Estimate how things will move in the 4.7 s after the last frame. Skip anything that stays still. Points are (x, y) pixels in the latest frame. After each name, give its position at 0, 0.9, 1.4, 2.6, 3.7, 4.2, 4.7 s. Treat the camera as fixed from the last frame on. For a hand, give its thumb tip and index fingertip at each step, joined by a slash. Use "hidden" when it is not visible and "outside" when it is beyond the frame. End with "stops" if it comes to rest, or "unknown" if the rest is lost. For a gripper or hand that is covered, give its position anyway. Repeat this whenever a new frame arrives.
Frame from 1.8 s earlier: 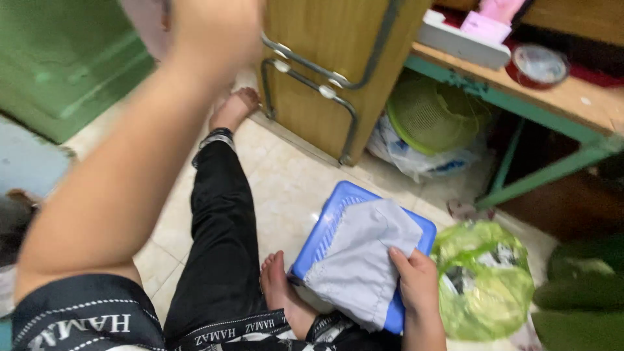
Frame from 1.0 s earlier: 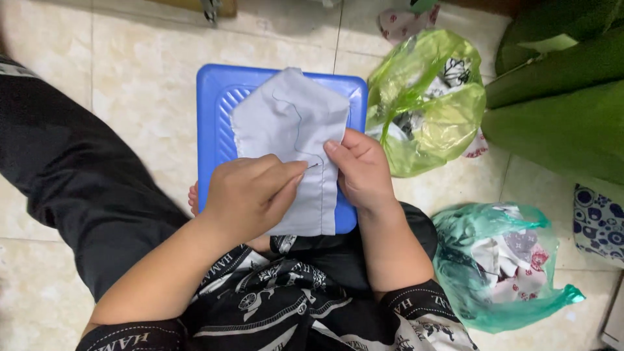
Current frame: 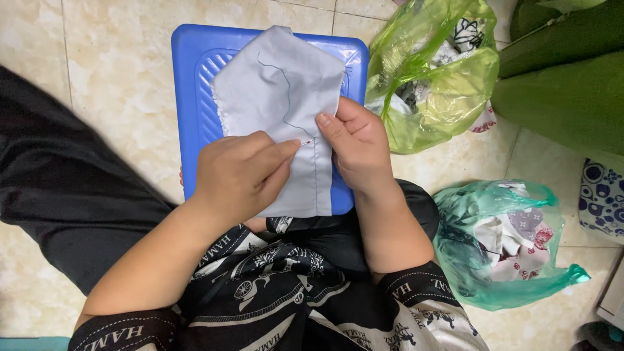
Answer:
light grey fabric piece with dark stitching: (284, 121) (292, 139) (295, 139) (290, 139) (286, 141) (286, 147) (290, 146)
seam ripper with cream handle: (299, 146) hidden hidden hidden (163, 87) (174, 104) (195, 114)
left hand: (285, 152)/(301, 145) (267, 139)/(278, 127) (270, 160)/(282, 150) (227, 142)/(233, 142) (147, 78)/(163, 67) (158, 90)/(181, 102) (179, 101)/(204, 111)
right hand: (323, 116)/(312, 104) (321, 157)/(328, 128) (327, 163)/(324, 160) (326, 159)/(321, 158) (322, 159)/(317, 156) (324, 157)/(318, 147) (323, 153)/(313, 142)

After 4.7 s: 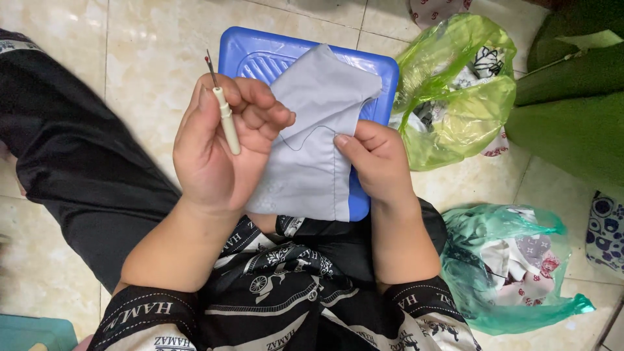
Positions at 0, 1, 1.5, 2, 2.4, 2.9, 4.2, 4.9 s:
seam ripper with cream handle: (223, 105) (319, 143) (320, 142) (318, 140) (237, 92) (319, 144) (320, 145) (190, 61)
left hand: (207, 92)/(233, 102) (312, 147)/(317, 136) (313, 145)/(318, 137) (313, 142)/(319, 134) (239, 96)/(242, 81) (307, 148)/(318, 139) (303, 155)/(318, 142) (192, 77)/(189, 52)
right hand: (341, 143)/(331, 131) (350, 139)/(343, 134) (349, 139)/(343, 135) (348, 139)/(340, 133) (337, 151)/(336, 148) (344, 149)/(337, 138) (341, 150)/(337, 144) (341, 151)/(338, 152)

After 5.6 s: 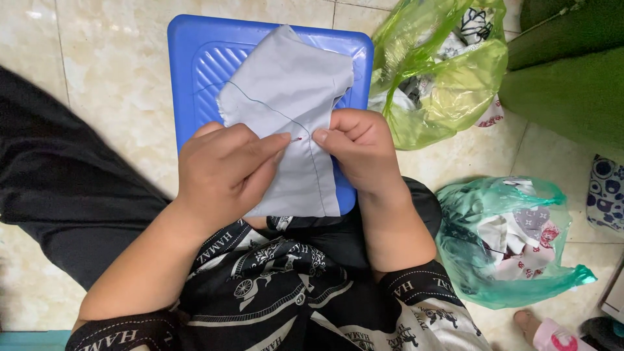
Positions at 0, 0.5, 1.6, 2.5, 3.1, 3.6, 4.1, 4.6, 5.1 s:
left hand: (276, 150)/(286, 138) (276, 145)/(288, 133) (276, 143)/(289, 131) (267, 151)/(284, 135) (279, 142)/(291, 129) (249, 147)/(259, 127) (277, 147)/(291, 135) (246, 140)/(257, 119) (275, 146)/(291, 136)
right hand: (321, 137)/(313, 136) (314, 148)/(311, 143) (316, 140)/(311, 137) stops

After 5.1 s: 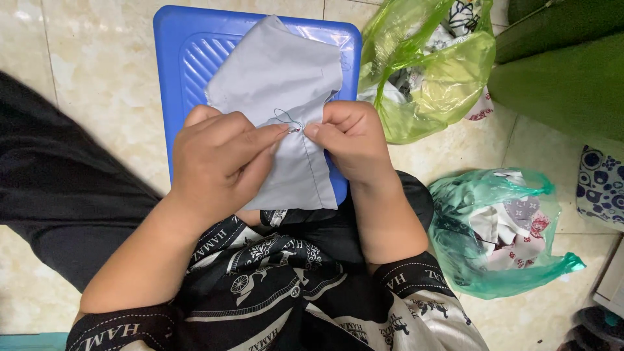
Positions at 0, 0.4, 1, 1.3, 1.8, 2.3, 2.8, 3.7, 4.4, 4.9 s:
left hand: (270, 140)/(285, 130) (249, 114)/(252, 94) (270, 132)/(283, 120) (268, 133)/(281, 120) (239, 110)/(244, 89) (267, 137)/(281, 124) (272, 133)/(284, 121) (271, 139)/(283, 127) (271, 137)/(283, 126) (275, 134)/(289, 124)
right hand: (312, 131)/(311, 137) (306, 139)/(304, 137) (310, 132)/(303, 127) (310, 133)/(301, 124) (309, 135)/(303, 131) stops

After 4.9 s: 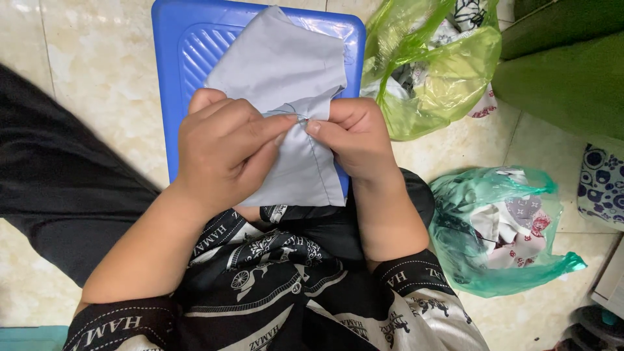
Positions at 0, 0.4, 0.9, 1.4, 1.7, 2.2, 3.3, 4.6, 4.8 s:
seam ripper with cream handle: (296, 123) (294, 123) (292, 124) (293, 121) (293, 122) (289, 123) (292, 126) (285, 133) (289, 131)
left hand: (277, 130)/(292, 121) (197, 92)/(206, 79) (270, 135)/(286, 124) (273, 134)/(289, 120) (277, 133)/(290, 121) (268, 135)/(283, 123) (271, 137)/(286, 127) (266, 142)/(280, 134) (271, 140)/(283, 132)

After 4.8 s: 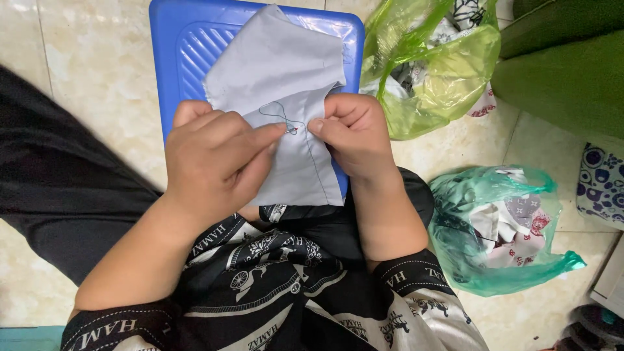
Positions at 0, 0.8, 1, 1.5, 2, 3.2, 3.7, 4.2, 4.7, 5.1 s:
seam ripper with cream handle: (288, 132) (286, 125) (285, 123) (284, 119) hidden (291, 118) (290, 122) (288, 125) (111, 40) (287, 129)
left hand: (269, 140)/(282, 132) (252, 114)/(258, 98) (141, 69)/(131, 39) (264, 129)/(279, 117) (252, 116)/(258, 95) (268, 128)/(284, 117) (229, 123)/(240, 102) (267, 138)/(284, 126) (115, 63)/(102, 26) (266, 140)/(283, 127)
right hand: (315, 126)/(316, 129) (305, 139)/(308, 135) (307, 135)/(306, 133) (316, 128)/(307, 116) (312, 130)/(304, 124) (315, 130)/(306, 123) (315, 130)/(310, 126) (314, 129)/(307, 122) (313, 132)/(314, 131) (316, 129)/(313, 126)

